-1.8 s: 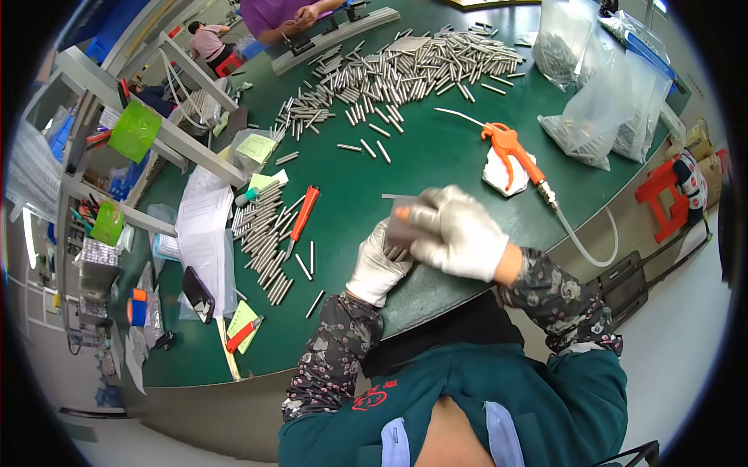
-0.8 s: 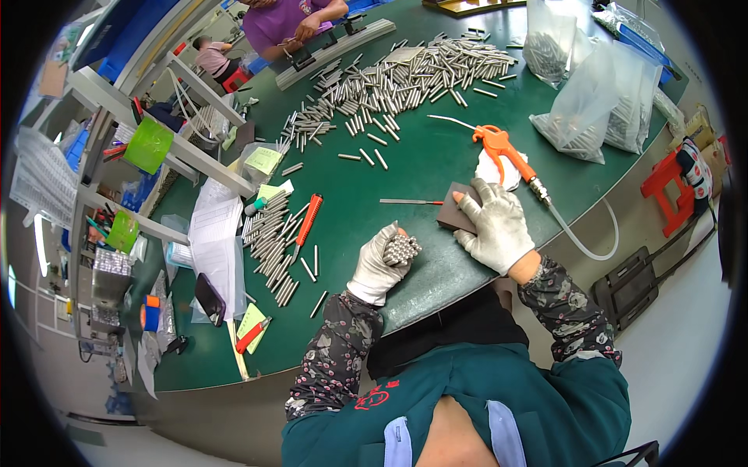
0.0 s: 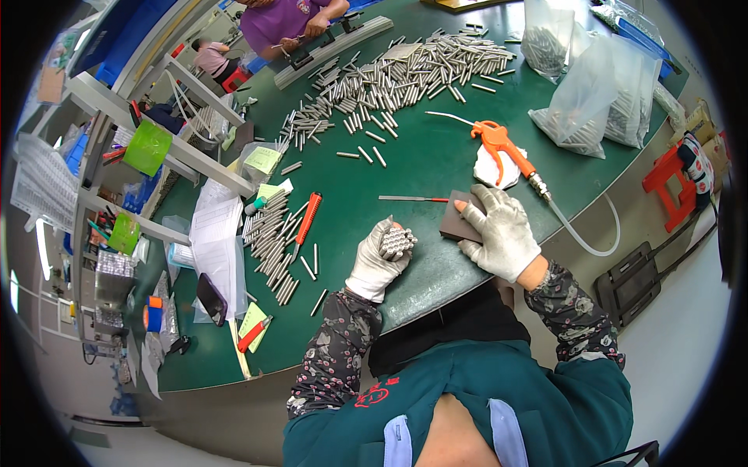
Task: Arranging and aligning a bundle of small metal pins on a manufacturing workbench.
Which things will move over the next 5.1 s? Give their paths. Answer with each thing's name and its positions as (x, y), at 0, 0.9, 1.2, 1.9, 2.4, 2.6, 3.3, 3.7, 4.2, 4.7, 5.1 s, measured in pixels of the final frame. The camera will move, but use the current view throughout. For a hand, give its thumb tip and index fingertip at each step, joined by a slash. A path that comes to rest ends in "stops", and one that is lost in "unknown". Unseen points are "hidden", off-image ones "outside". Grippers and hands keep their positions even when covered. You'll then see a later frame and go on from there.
red-handled needle file: (422, 198) (422, 198) (422, 198) (399, 174) (426, 189) (412, 220) (416, 197) (398, 226) (413, 209) (421, 203) (410, 223)
right hand: (464, 245)/(462, 205) (520, 183)/(520, 162) (525, 152)/(524, 143) (409, 177)/(413, 170) (426, 193)/(428, 187) (420, 216)/(420, 207) (417, 202)/(421, 194) (405, 225)/(406, 215) (419, 207)/(422, 199) (424, 204)/(428, 196) (416, 231)/(414, 221)

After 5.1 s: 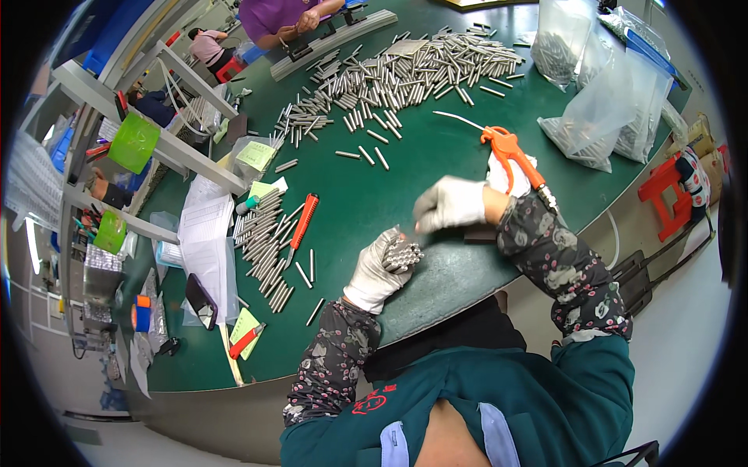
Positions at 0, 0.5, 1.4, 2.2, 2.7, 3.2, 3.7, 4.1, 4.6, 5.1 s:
bundle of metal pins: (402, 256) (402, 255) (405, 254) (403, 250) (402, 255) (401, 254) (402, 254) (397, 253) (393, 247) (388, 244)
red-handled needle file: (415, 231) (410, 219) (397, 228) (428, 212) (420, 225) (435, 216) (438, 199) (411, 211) (394, 211) (394, 211)
right hand: (421, 239)/(418, 228) (419, 231)/(419, 218) (411, 235)/(414, 228) (432, 210)/(441, 202) (427, 220)/(430, 214) (440, 213)/(443, 206) (443, 197)/(447, 192) (440, 222)/(426, 210) (410, 256)/(401, 232) (405, 253)/(399, 229)

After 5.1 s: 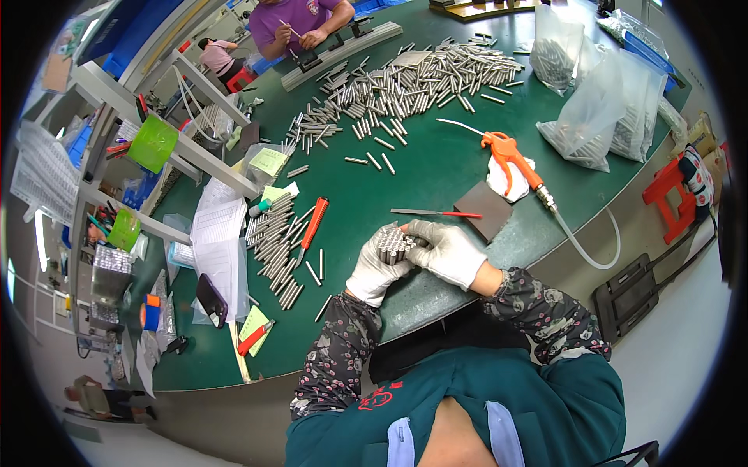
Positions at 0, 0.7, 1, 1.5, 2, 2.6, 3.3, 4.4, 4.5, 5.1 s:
right hand: (409, 252)/(403, 230) (410, 234)/(409, 228) (410, 236)/(407, 229) (415, 229)/(410, 221) (414, 238)/(412, 230) (414, 238)/(411, 230) (416, 238)/(411, 230) (400, 238)/(404, 230) stops

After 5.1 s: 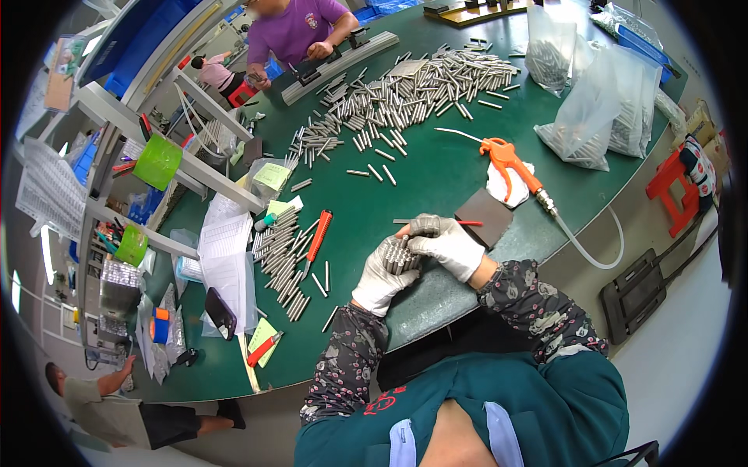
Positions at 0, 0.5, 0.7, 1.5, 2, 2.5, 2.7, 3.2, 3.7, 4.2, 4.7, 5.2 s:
bundle of metal pins: (400, 256) (400, 256) (400, 257) (406, 255) (406, 259) (426, 245) (427, 240) (415, 250) (406, 255) (404, 253) (410, 261) (411, 262)
left hand: (418, 278)/(410, 238) (418, 278)/(409, 236) (418, 278)/(409, 235) (421, 273)/(410, 238) (424, 275)/(413, 235) (413, 257)/(404, 232) (407, 258)/(395, 233) (429, 270)/(415, 230) (424, 272)/(407, 233) (422, 271)/(405, 232) (425, 273)/(411, 238) (424, 268)/(416, 242)
right hand: (406, 247)/(400, 239) (403, 247)/(401, 243) (401, 247)/(405, 239) (416, 223)/(409, 227) (412, 244)/(408, 238) (322, 281)/(319, 279) (301, 272)/(302, 263) (420, 232)/(413, 222) (421, 243)/(415, 240) (421, 239)/(416, 236) (446, 238)/(441, 230) (471, 245)/(481, 198)

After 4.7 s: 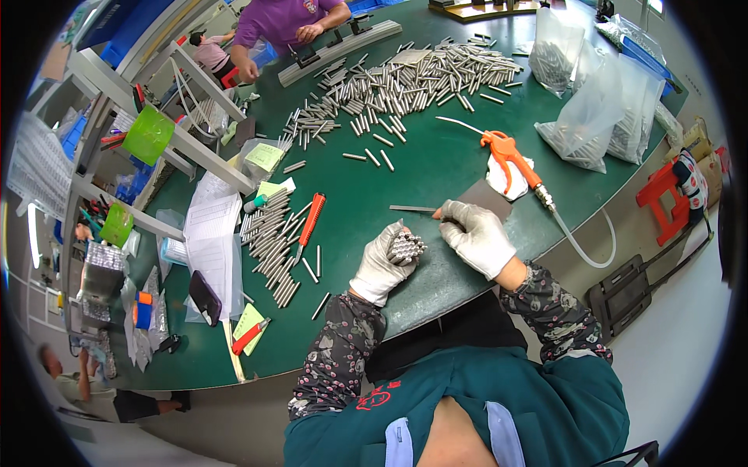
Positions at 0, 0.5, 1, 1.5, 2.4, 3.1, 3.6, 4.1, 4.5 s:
brown sanding sponge: (484, 203) (475, 206) (484, 199) (423, 227) (442, 194) (424, 236) (471, 188) (491, 199) (491, 199)
right hand: (445, 226)/(440, 218) (468, 236)/(481, 189) (496, 219)/(491, 185) (441, 243)/(420, 213) (450, 218)/(432, 196) (446, 246)/(427, 226) (482, 209)/(473, 189) (458, 235)/(457, 227) (437, 253)/(426, 240)

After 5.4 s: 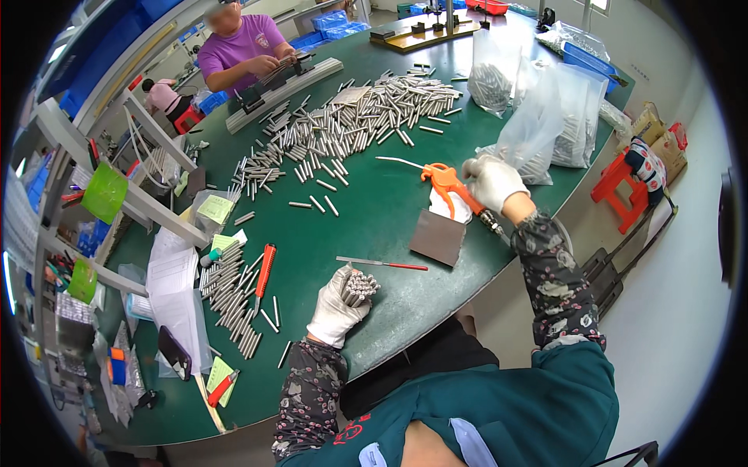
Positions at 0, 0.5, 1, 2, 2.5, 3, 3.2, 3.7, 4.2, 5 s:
orange air blow gun: (448, 183) (450, 155) (441, 163) stops
white cloth: (448, 204) (458, 188) (340, 273) (337, 265) (345, 270) (356, 260) (357, 263) (418, 206) (479, 188) (484, 202)
right hand: (471, 190)/(467, 183) (463, 166)/(458, 166) (342, 291)/(343, 280) (342, 255)/(352, 249) (345, 264)/(354, 259) (358, 255)/(368, 250) (361, 258)/(371, 254) (419, 203)/(425, 201) (454, 224)/(455, 199) (370, 302)/(363, 277)

